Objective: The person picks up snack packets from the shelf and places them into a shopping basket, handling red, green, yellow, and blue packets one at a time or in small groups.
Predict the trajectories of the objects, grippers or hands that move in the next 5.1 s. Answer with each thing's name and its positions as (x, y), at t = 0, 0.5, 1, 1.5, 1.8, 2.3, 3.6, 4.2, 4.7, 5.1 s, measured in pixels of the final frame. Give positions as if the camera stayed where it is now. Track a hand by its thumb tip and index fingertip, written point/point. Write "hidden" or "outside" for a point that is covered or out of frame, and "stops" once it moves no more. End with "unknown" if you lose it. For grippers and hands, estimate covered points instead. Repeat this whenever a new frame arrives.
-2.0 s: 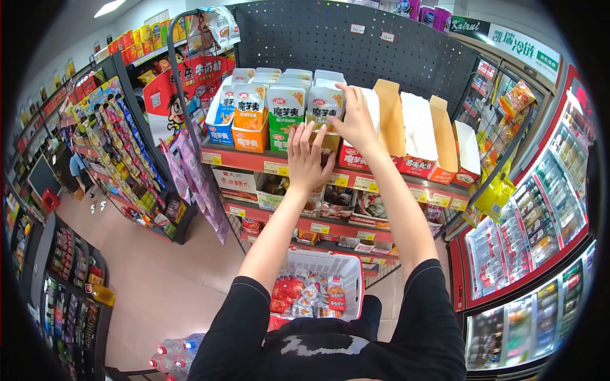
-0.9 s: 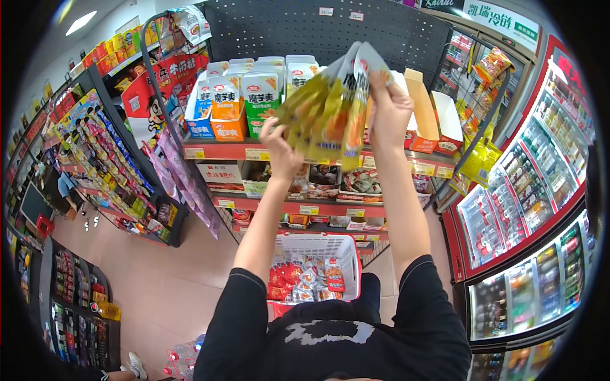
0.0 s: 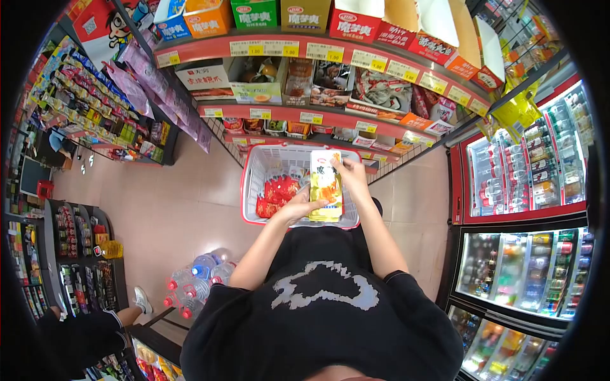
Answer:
bunch of olive-yellow snack packets: (325, 186) (322, 206) (280, 202) (278, 200) (280, 187) (273, 199) stops
bunch of olive-yellow snack packets: outside outside outside outside outside outside outside outside (328, 116) (310, 195)
left hand: (327, 203)/(327, 187) (323, 221)/(325, 217) (280, 214)/(270, 208) (275, 213)/(262, 202) (279, 201)/(271, 192) (302, 44)/(298, 22) (321, 23)/outside (319, 23)/outside (274, 114)/(293, 93) (300, 191)/(313, 201)
right hand: (333, 161)/(331, 163) (329, 213)/(331, 212) (327, 230)/(334, 218) (325, 233)/(331, 222) (322, 228)/(328, 217) (324, 107)/(316, 92) outside unknown

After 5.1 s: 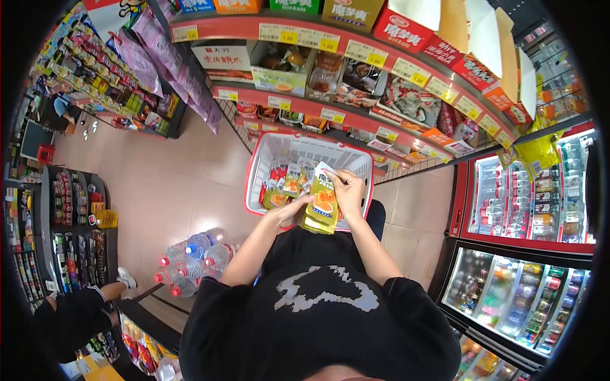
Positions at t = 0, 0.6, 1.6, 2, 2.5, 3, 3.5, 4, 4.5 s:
bunch of olive-yellow snack packets: (323, 200) (313, 202) (281, 177) (279, 184) stops
bunch of green snack packets: outside outside outside outside outside outside outside outside (345, 112)
left hand: (313, 193)/(323, 202) (314, 216)/(316, 217) (286, 181)/(280, 175) (297, 51)/(293, 26) outside outside outside outside (269, 123)/(312, 89)
right hand: (331, 173)/(332, 172) (316, 179)/(320, 180) (333, 220)/(337, 217) (330, 208)/(331, 208) outside outside outside unknown

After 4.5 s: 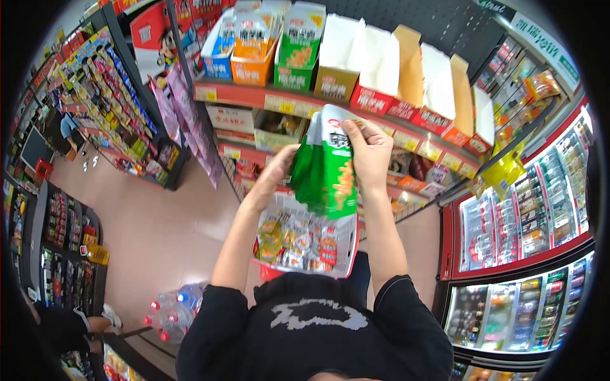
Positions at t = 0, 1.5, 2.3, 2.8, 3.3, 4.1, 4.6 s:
bunch of green snack packets: (327, 164) (327, 259) (322, 241) stops
bunch of green snack packets: (300, 43) (300, 43) (300, 43) (300, 43) (299, 44) (348, 19) (352, 163)
left hand: (277, 168)/(304, 148) (323, 272)/(318, 260) (290, 185)/(292, 174) (310, 81)/(289, 53) (308, 81)/(290, 56) (306, 82)/(286, 64) (311, 134)/(328, 121)
right hand: (347, 121)/(343, 119) (327, 263)/(330, 263) (316, 263)/(320, 257) (348, 50)/(349, 51) (303, 33)/(313, 17) (389, 2)/outside (379, 129)/(374, 116)

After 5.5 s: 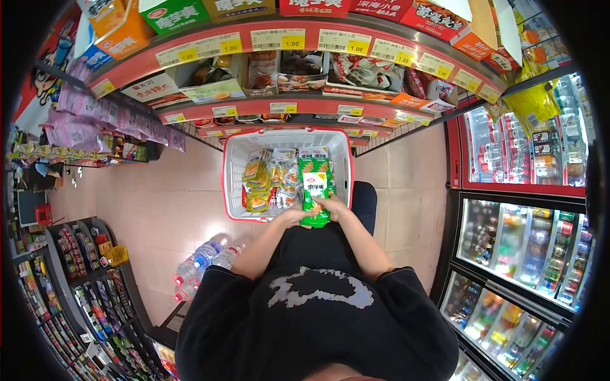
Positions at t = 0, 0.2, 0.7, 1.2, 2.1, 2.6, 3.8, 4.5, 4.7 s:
bunch of green snack packets: (315, 195) (321, 197) (324, 186) (312, 191) stops
bunch of green snack packets: outside outside outside outside outside outside (304, 149) (319, 203) (323, 202)
left hand: (318, 213)/(317, 210) (323, 209)/(321, 210) (320, 210)/(316, 202) (274, 160)/(275, 148) (187, 18)/outside unknown
right hand: (312, 197)/(320, 196) (319, 197)/(321, 198) (324, 192)/(329, 187) (328, 209)/(328, 198) unknown

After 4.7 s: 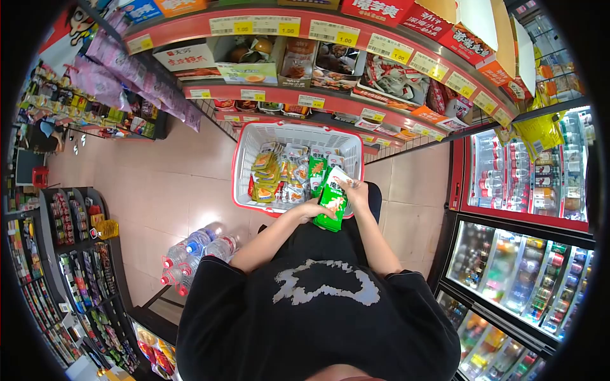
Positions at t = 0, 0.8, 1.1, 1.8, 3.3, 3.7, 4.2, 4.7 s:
bunch of green snack packets: (332, 200) (334, 186) (328, 186) stops
left hand: (334, 217)/(335, 205) (335, 201)/(328, 189) (318, 206)/(310, 185) (277, 210)/(270, 193) (268, 223)/(246, 203) (267, 221)/(245, 204) (265, 223)/(248, 205) (249, 208)/(246, 200)
right hand: (340, 182)/(341, 182) (332, 191)/(335, 191) (330, 202)/(337, 195) (330, 215)/(333, 206) (349, 213)/(351, 203) (348, 211)/(349, 203) (348, 209)/(350, 201) (332, 202)/(348, 202)

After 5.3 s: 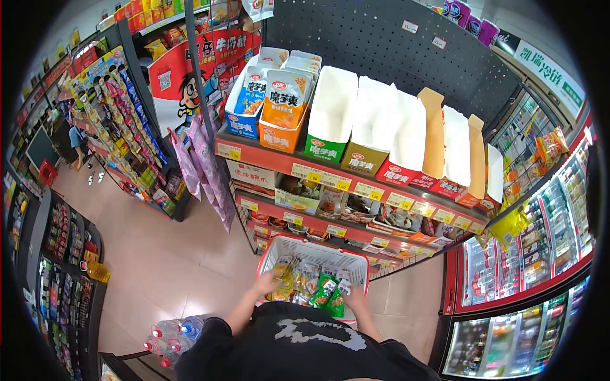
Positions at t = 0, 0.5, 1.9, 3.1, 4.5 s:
bunch of orange snack packets: (284, 99) (284, 99) (322, 187) (300, 291) (294, 302)
left hand: (280, 283)/(280, 272) (303, 111)/(263, 80) (255, 173)/(278, 118) (300, 300)/(295, 297) (293, 125)/(283, 105)
right hand: (341, 294)/(349, 286) (321, 106)/(326, 84) (367, 141)/(380, 146) (322, 314)/(326, 309) (303, 107)/(312, 81)

